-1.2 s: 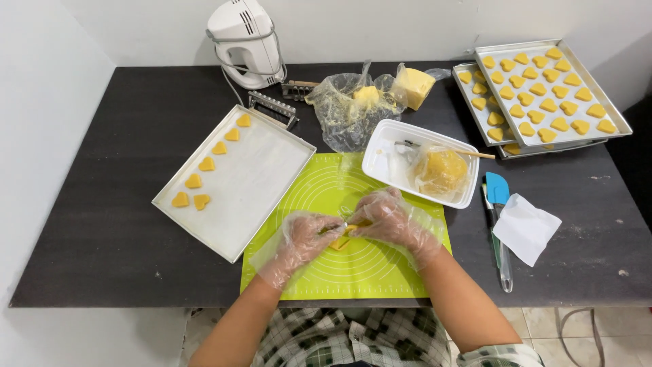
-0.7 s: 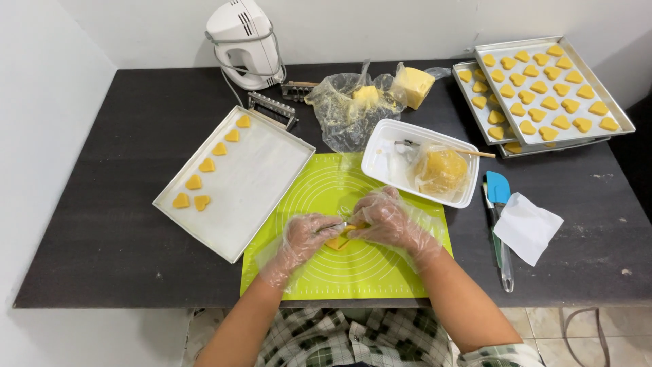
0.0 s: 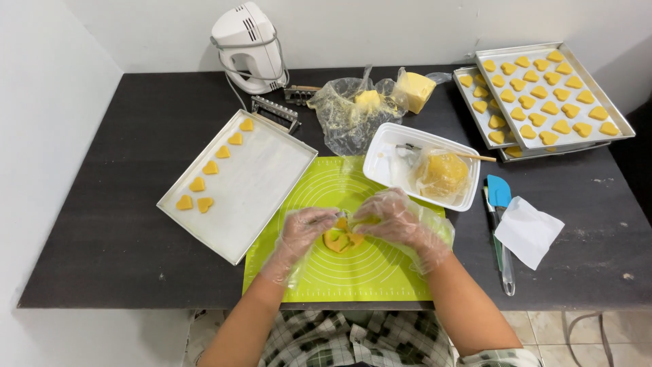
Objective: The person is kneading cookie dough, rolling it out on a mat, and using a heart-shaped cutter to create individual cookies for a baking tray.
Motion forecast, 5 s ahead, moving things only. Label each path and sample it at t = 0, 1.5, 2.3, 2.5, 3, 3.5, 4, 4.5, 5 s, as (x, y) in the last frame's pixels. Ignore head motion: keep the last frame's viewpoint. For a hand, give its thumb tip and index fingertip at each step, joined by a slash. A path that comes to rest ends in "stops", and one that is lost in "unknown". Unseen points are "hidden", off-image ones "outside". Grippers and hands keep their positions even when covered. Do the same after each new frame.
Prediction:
heart-shaped metal cookie cutter: (341, 216) (358, 202) (357, 199) (359, 199) (355, 196) (353, 195) (337, 186) (355, 174) (355, 174)
heart-shaped dough cookie: (341, 222) (363, 204) (364, 202) (365, 202) (362, 200) stops
left hand: (338, 223)/(335, 211) (357, 205)/(354, 190) (359, 206)/(350, 190) (362, 208)/(350, 193) (356, 202)/(348, 187) (358, 200)/(347, 190) (343, 192)/(340, 184) (356, 200)/(349, 185) (364, 210)/(350, 186)
right hand: (352, 230)/(358, 221) (351, 211)/(362, 190) (351, 209)/(360, 187) (348, 209)/(358, 188) (349, 210)/(358, 185) (345, 215)/(353, 183) (367, 188)/(363, 173) (366, 192)/(367, 173) (363, 187)/(361, 176)

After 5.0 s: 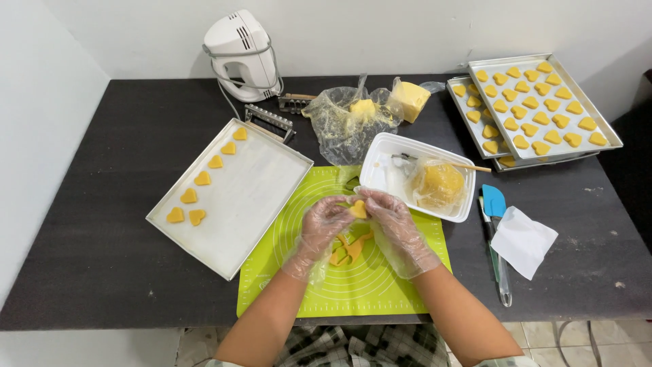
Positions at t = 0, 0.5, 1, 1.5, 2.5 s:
metal baking tray with a few heart cookies: (230, 197) (230, 197) (230, 195) (201, 183) (384, 184)
heart-shaped dough cookie: (358, 209) (369, 203) (372, 204) (423, 177) (372, 168)
left hand: (360, 223)/(346, 198) (241, 225)/(234, 217) (177, 240)/(175, 245) (150, 230)/(132, 212) (313, 202)/(302, 181)
right hand: (360, 201)/(357, 190) (370, 203)/(376, 186) (374, 201)/(378, 185) (423, 176)/(432, 159) (377, 166)/(383, 155)

